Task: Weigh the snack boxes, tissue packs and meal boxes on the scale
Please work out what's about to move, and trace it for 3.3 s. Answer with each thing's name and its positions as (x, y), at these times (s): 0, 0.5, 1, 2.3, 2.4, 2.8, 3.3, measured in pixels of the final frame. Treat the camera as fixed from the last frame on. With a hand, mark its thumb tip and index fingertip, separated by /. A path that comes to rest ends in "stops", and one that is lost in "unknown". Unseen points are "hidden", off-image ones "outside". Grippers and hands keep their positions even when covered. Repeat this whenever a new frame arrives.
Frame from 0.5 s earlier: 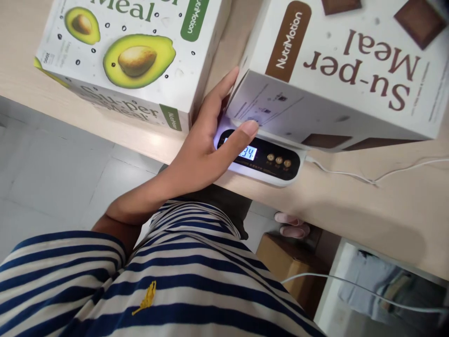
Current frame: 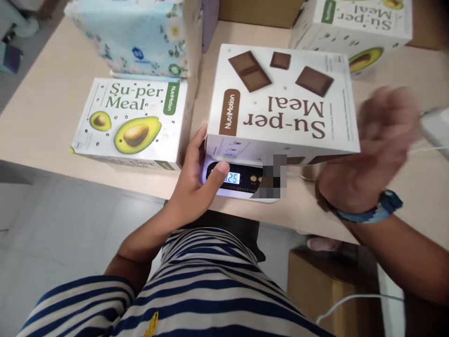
left hand: (227, 170)/(220, 131) (226, 171)/(225, 132) (222, 167)/(211, 124) (223, 163)/(200, 112) (223, 164)/(198, 113) (221, 159)/(200, 115) (221, 161)/(207, 122)
right hand: (392, 128)/(360, 89) (381, 140)/(351, 93) (381, 128)/(343, 91) (395, 126)/(322, 95) unknown

